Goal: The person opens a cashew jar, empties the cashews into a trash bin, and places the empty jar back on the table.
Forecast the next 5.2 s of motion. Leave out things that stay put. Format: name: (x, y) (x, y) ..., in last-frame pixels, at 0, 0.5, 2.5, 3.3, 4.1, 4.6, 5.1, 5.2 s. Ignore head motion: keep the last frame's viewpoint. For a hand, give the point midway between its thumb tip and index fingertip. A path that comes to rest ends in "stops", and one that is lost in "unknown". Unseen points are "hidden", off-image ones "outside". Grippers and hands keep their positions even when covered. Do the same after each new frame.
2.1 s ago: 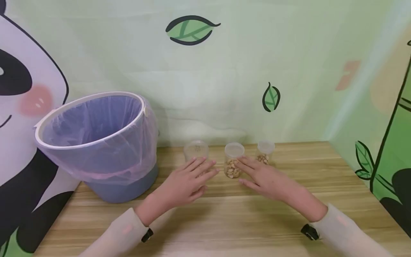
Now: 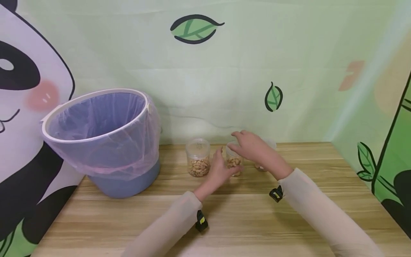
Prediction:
right hand: (226, 139) (225, 147) (220, 143) (228, 147) (221, 146) (227, 148) (218, 140) (218, 141)

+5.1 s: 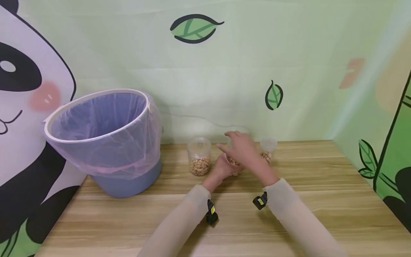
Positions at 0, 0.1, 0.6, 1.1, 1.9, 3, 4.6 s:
medium clear plastic jar: (234, 160) (234, 160) (235, 160) (235, 158) (235, 157) (235, 156) (207, 166)
round clear plastic lid: (235, 147) (235, 147) (234, 146) (238, 142) (253, 157) (260, 178) (258, 177)
left hand: (236, 157) (236, 159) (236, 156) (236, 156) (236, 158) (235, 158) (213, 167)
right hand: (219, 140) (218, 140) (227, 145) (230, 141) (245, 156) (254, 174) (250, 169)

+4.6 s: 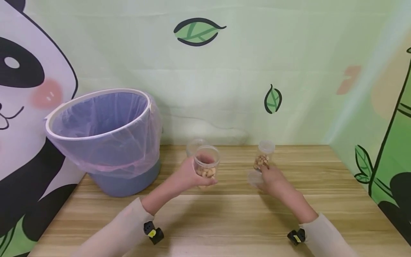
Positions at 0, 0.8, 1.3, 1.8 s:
medium clear plastic jar: (206, 166) (128, 138) (85, 100) hidden
left hand: (212, 168) (144, 136) (107, 105) unknown
right hand: (249, 171) (171, 134) (141, 122) unknown

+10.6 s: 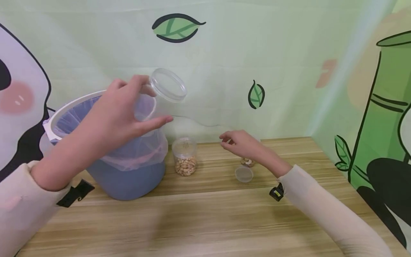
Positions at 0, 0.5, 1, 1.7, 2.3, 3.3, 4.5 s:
medium clear plastic jar: (161, 96) (187, 128) (208, 153) (218, 160) (216, 153) (216, 147) (216, 147)
round clear plastic lid: (244, 173) (244, 173) (242, 173) (229, 166) (229, 163) hidden (233, 159)
left hand: (162, 104) (188, 129) (207, 152) (215, 157) (213, 149) (199, 173) (185, 151)
right hand: (217, 141) (228, 157) (231, 169) (227, 161) (229, 158) (219, 158) (179, 140)

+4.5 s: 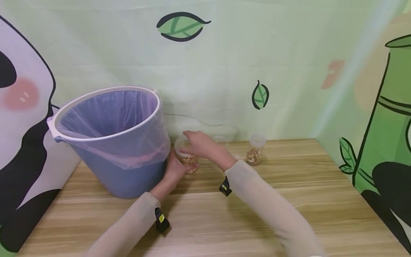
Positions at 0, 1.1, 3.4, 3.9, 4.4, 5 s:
large clear cashew jar: (187, 156) (187, 155) (181, 150) (189, 164) (197, 167) (201, 166)
left hand: (188, 151) (191, 152) (193, 157) (200, 172) (202, 170) (205, 169)
right hand: (181, 139) (180, 144) (177, 146) (181, 162) (183, 155) (191, 163)

